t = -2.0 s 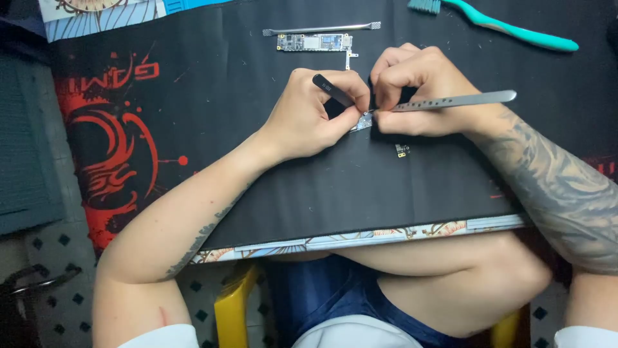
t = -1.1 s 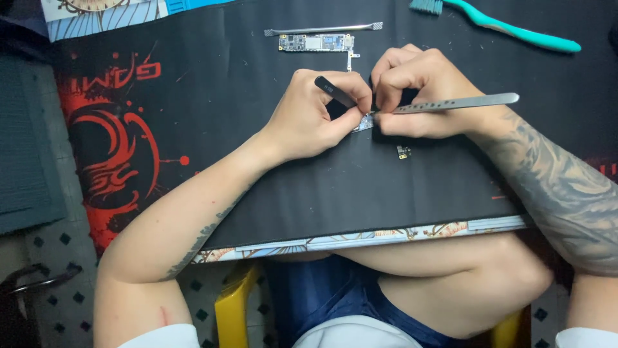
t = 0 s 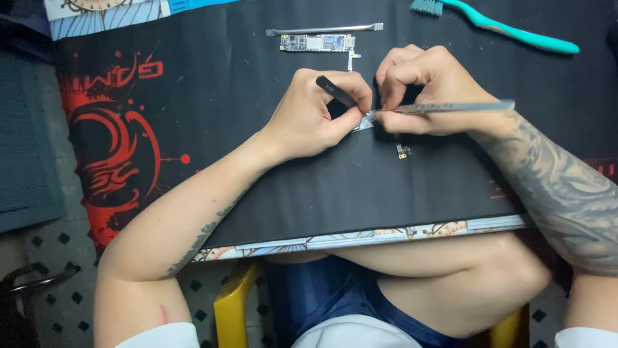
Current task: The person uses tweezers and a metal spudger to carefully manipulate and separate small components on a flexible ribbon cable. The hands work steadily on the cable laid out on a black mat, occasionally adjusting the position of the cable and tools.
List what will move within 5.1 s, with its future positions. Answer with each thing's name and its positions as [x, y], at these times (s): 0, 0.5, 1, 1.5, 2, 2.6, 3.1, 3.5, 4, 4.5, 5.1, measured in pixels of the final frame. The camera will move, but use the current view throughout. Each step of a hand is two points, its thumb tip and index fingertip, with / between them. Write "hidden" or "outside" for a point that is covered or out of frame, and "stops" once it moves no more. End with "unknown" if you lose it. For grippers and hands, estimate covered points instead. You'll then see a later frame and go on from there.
black tweezers: [342, 96] [330, 90] [327, 104] [331, 107] stops
silver perforated tweezers: [444, 107] [451, 90] [444, 89] [455, 92] [445, 96] [439, 100] [443, 99] [454, 94] [448, 101] [442, 106] [437, 107]
right hand: [373, 121]/[398, 115] [383, 94]/[397, 89] [378, 97]/[392, 95] [385, 114]/[407, 111] [381, 115]/[407, 111] [378, 117]/[403, 114] [379, 117]/[403, 114] [384, 112]/[406, 110] [382, 118]/[406, 113] [375, 119]/[401, 118] [376, 119]/[400, 118]

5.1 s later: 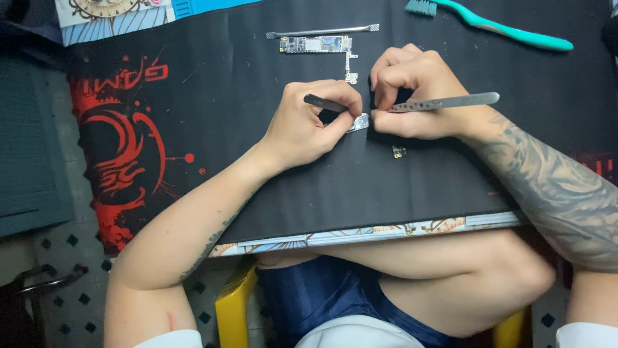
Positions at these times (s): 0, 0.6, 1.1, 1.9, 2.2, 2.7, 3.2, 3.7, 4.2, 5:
black tweezers: [330, 105] [329, 105] [330, 105] [311, 93] [338, 128] [329, 117] [333, 114] stops
silver perforated tweezers: [432, 103] [432, 107] [439, 103] [431, 104] [417, 97] [443, 95] stops
narrow phone circuit board with thin tail: [360, 122] [360, 122] [359, 122] [350, 124] [375, 137] stops
left hand: [346, 111]/[355, 117] [344, 111]/[354, 117] [344, 111]/[354, 117] [346, 102]/[345, 109] [361, 143]/[366, 147] [350, 120]/[358, 122] stops
right hand: [373, 117]/[395, 116] [372, 118]/[397, 115] [375, 120]/[400, 115] [372, 109]/[386, 101] [370, 103]/[384, 85] [374, 121]/[406, 114] stops

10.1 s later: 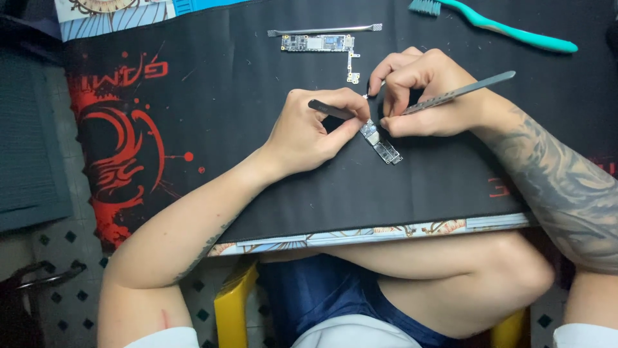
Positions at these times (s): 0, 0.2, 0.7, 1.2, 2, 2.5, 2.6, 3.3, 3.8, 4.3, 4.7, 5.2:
right hand: [386, 126]/[411, 119] [383, 127]/[410, 120] [381, 125]/[408, 118] [380, 127]/[408, 120] [384, 127]/[410, 120] [380, 121]/[409, 113] [379, 124]/[405, 120] [382, 127]/[396, 127] [384, 126]/[409, 117] [380, 130]/[404, 123] [386, 127]/[408, 123] [383, 130]/[401, 124]

